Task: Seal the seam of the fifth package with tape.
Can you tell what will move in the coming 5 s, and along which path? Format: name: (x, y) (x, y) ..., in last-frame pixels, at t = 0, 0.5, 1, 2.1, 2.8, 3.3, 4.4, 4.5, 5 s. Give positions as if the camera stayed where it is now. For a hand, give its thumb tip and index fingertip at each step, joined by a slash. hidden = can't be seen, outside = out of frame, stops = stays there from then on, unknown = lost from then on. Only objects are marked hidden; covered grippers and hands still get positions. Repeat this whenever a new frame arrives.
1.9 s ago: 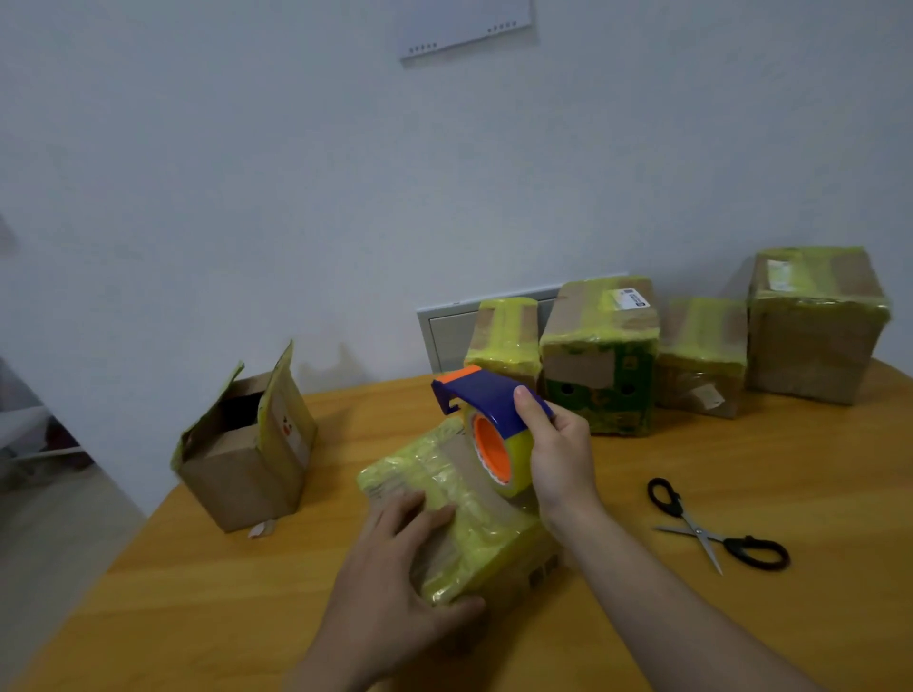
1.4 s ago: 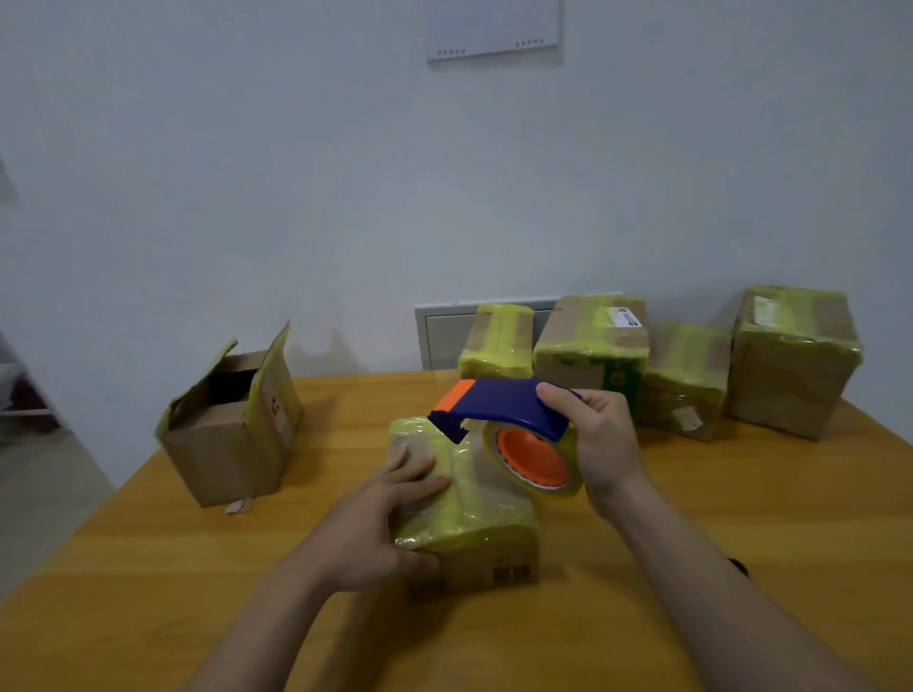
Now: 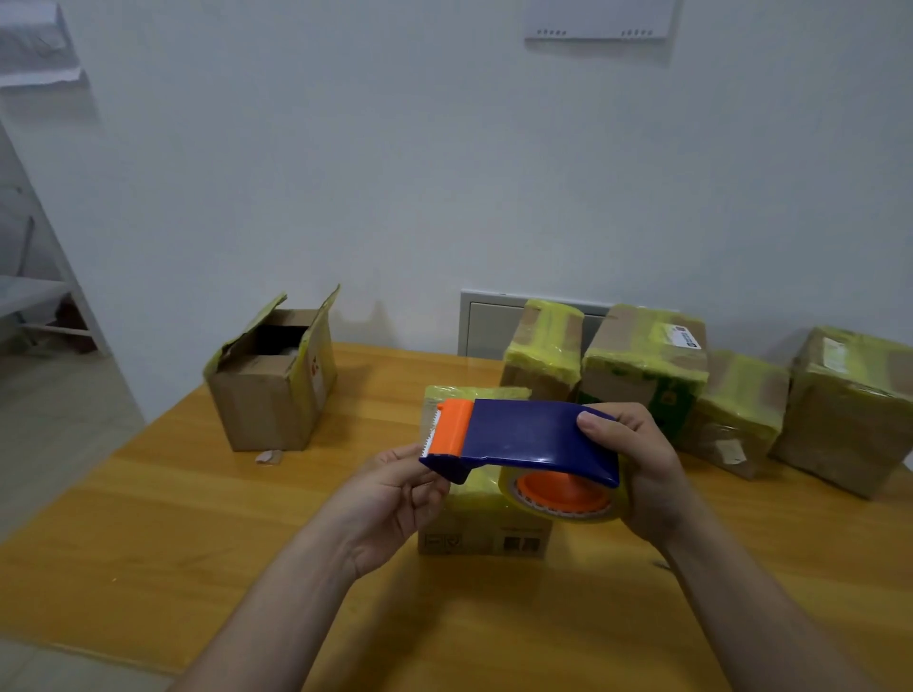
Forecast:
blue and orange tape dispenser: (536, 448) (571, 455) (590, 470) (578, 467) (591, 475) (639, 478) (658, 481) stops
flat cardboard box with yellow tape: (482, 491) (482, 491) (482, 491) (482, 470) (488, 473) (492, 475) (503, 474) stops
left hand: (452, 469)/(466, 458) (436, 458)/(437, 465) (436, 478)/(441, 492) (468, 456)/(428, 419) (461, 454)/(439, 383) (481, 446)/(469, 408) (547, 468)/(531, 420) stops
right hand: (575, 418)/(556, 443) (603, 418)/(569, 441) (600, 429)/(582, 449) (583, 430)/(570, 453) (593, 432)/(595, 469) (645, 431)/(644, 473) (642, 435)/(652, 460) (624, 431)/(645, 450) (624, 434)/(648, 452)

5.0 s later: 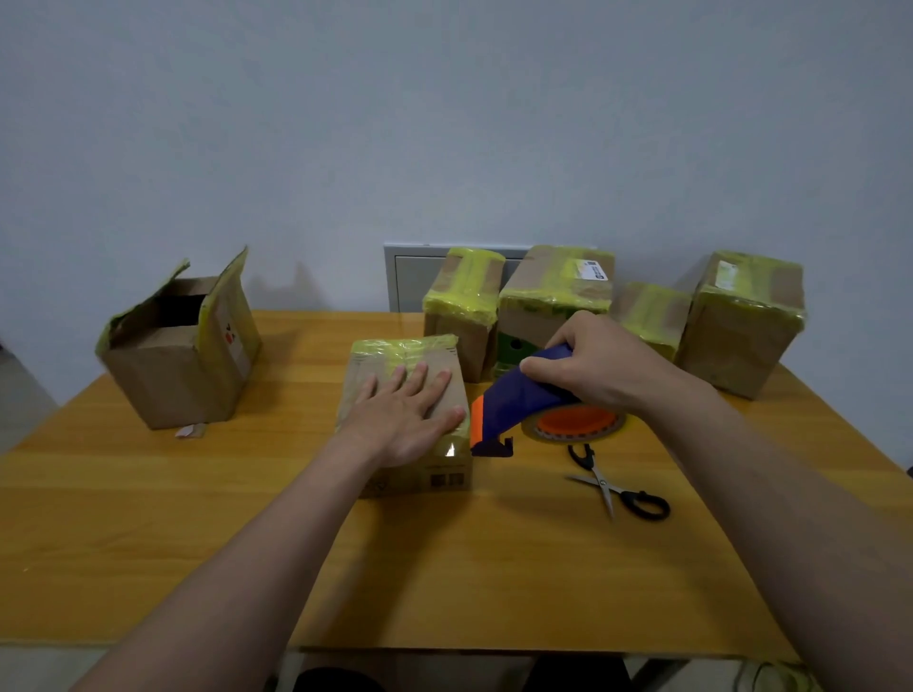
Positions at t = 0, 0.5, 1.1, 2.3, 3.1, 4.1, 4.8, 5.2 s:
blue and orange tape dispenser: (542, 399) (532, 400) (595, 392) (438, 342) (438, 359) stops
flat cardboard box with yellow tape: (407, 418) (406, 419) (409, 420) (421, 478) (416, 481) (411, 491) stops
left hand: (460, 405)/(448, 363) (460, 407)/(448, 364) (471, 413)/(448, 367) (412, 380)/(407, 403) (361, 381)/(373, 360) (369, 456)/(355, 403) (346, 462)/(368, 448) (332, 469)/(364, 467)
right hand: (514, 361)/(540, 376) (503, 367)/(525, 364) (588, 354)/(599, 383) (476, 321)/(450, 333) (474, 337)/(452, 344) (476, 335)/(453, 350) (476, 335)/(454, 345) (475, 336)/(451, 355)

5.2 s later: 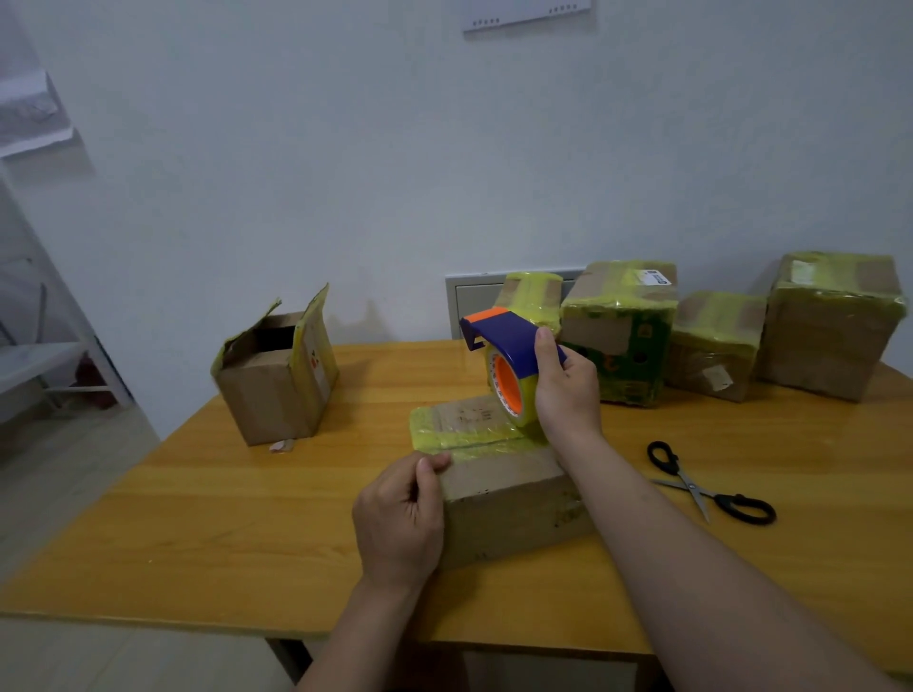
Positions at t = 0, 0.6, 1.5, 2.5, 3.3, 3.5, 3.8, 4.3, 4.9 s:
blue and orange tape dispenser: (512, 357) (525, 378) (526, 396) (549, 385) (543, 386) (535, 380) (530, 385) (532, 406) (545, 413)
flat cardboard box with yellow tape: (496, 478) (506, 498) (506, 501) (513, 510) (476, 473) stops
left hand: (419, 454)/(447, 456) (421, 454)/(440, 445) (469, 445)/(461, 412) (535, 535)/(511, 468) (442, 354)/(460, 386) (443, 356)/(456, 379) (446, 395)/(454, 395) (424, 411)/(436, 417) (425, 418)/(431, 439)
right hand: (545, 328)/(523, 349) (528, 365)/(509, 392) (547, 367)/(521, 409) (582, 355)/(542, 385) (564, 342)/(549, 379) (558, 350)/(540, 373) (548, 346)/(533, 375) (543, 358)/(533, 392) (549, 367)/(546, 393)

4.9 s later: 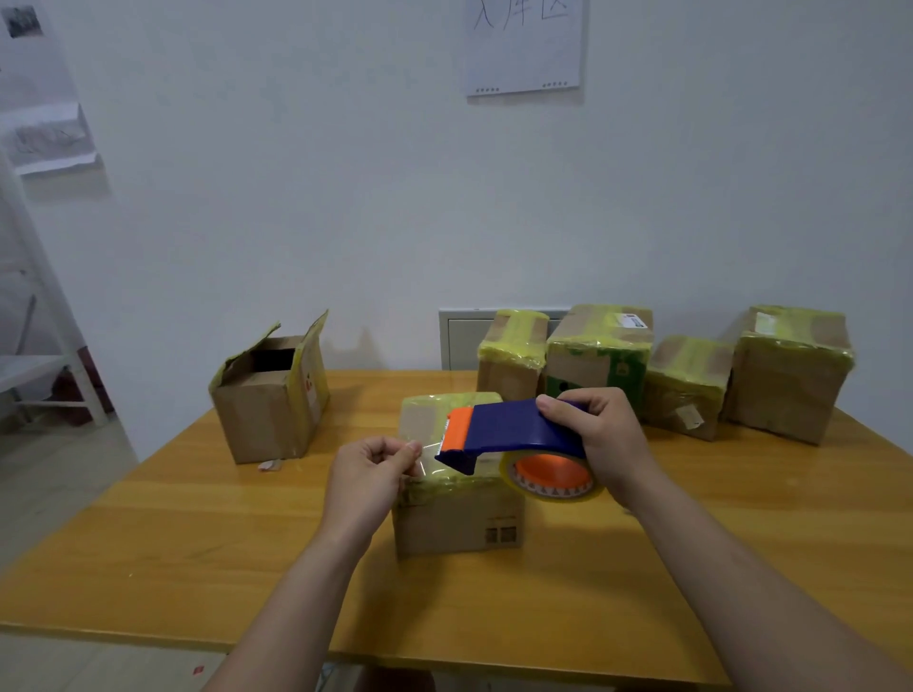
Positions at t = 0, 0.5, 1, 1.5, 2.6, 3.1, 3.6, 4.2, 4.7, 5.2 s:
blue and orange tape dispenser: (529, 438) (510, 410) (537, 405) (526, 402) (535, 421) (571, 426) (571, 428) (596, 432) (562, 418) (551, 439)
flat cardboard box with yellow tape: (456, 482) (456, 482) (456, 482) (456, 482) (447, 446) stops
left hand: (417, 440)/(422, 460) (403, 418)/(407, 435) (391, 439)/(390, 460) (392, 448)/(386, 472) (458, 413)/(432, 388) (478, 408)/(446, 387) (501, 414)/(444, 389) (500, 422)/(446, 393) (503, 420)/(447, 392) (509, 422)/(453, 392)
right hand: (535, 395)/(531, 420) (515, 370)/(514, 398) (542, 360)/(539, 391) (520, 363)/(526, 389) (530, 378)/(536, 411) (568, 383)/(573, 415) (571, 387)/(583, 421) (600, 393)/(600, 427) (540, 388)/(556, 397) (522, 414)/(553, 420)

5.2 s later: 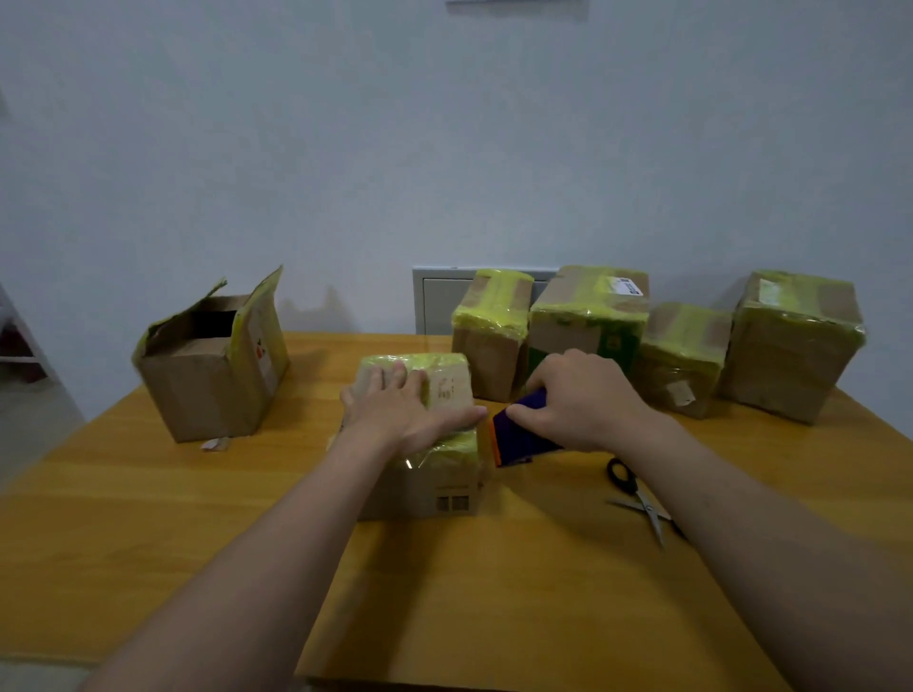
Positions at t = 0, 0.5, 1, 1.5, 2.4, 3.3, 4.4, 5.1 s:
blue and orange tape dispenser: (531, 428) (545, 374) (487, 362) (477, 352) (465, 353) stops
flat cardboard box with yellow tape: (415, 438) (405, 468) (431, 502) (434, 471) (427, 460) stops
left hand: (483, 407)/(422, 366) (466, 452)/(426, 388) (447, 512)/(490, 444) (413, 399)/(436, 401) (371, 386)/(381, 394) (373, 403)/(360, 368) (345, 429)/(346, 471) (346, 443)/(365, 408)
right hand: (498, 400)/(533, 405) (556, 333)/(573, 381) (515, 327)/(503, 369) (482, 324)/(477, 349) (471, 335)/(456, 361) stops

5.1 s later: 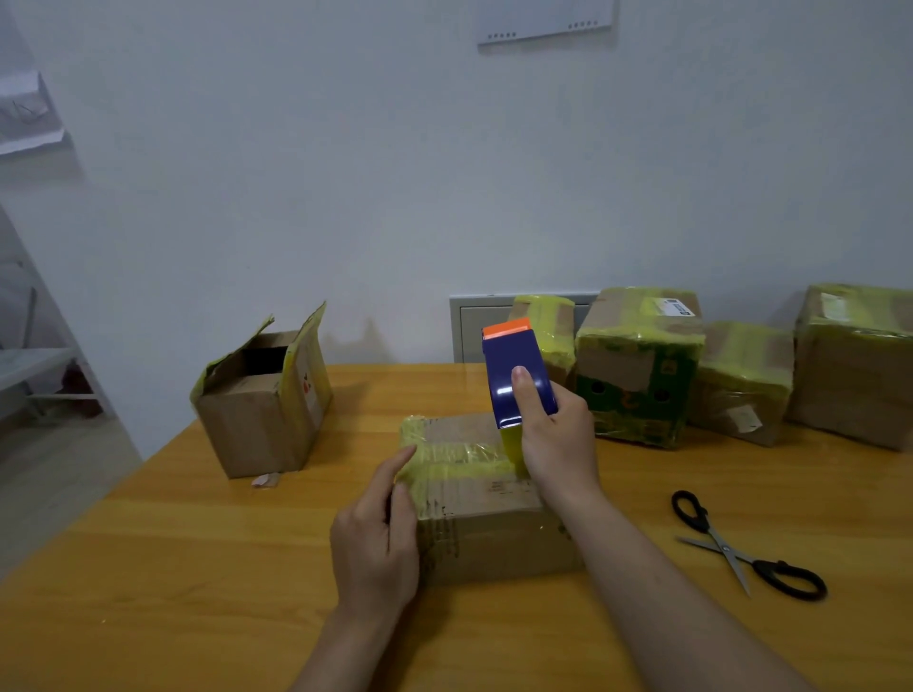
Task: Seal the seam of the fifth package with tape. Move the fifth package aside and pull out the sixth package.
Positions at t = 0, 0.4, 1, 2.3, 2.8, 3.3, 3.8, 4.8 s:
blue and orange tape dispenser: (516, 385) (519, 384) (520, 382) (514, 383) (533, 408) (524, 429) (486, 454) (439, 461)
flat cardboard box with yellow tape: (485, 498) (483, 497) (480, 494) (475, 513) (395, 457) (436, 393) (446, 380) (446, 380)
left hand: (401, 480)/(418, 443) (414, 457)/(381, 426) (431, 444)/(422, 417) (390, 433)/(403, 454) (412, 483)/(361, 446) (441, 413)/(402, 379) (359, 401)/(303, 385) (269, 402)/(151, 396)
right hand: (521, 371)/(506, 392) (521, 372)/(505, 394) (523, 371)/(507, 389) (527, 367)/(506, 398) (546, 403)/(521, 419) (535, 425)/(514, 435) (494, 451)/(475, 471) (445, 457)/(429, 465)

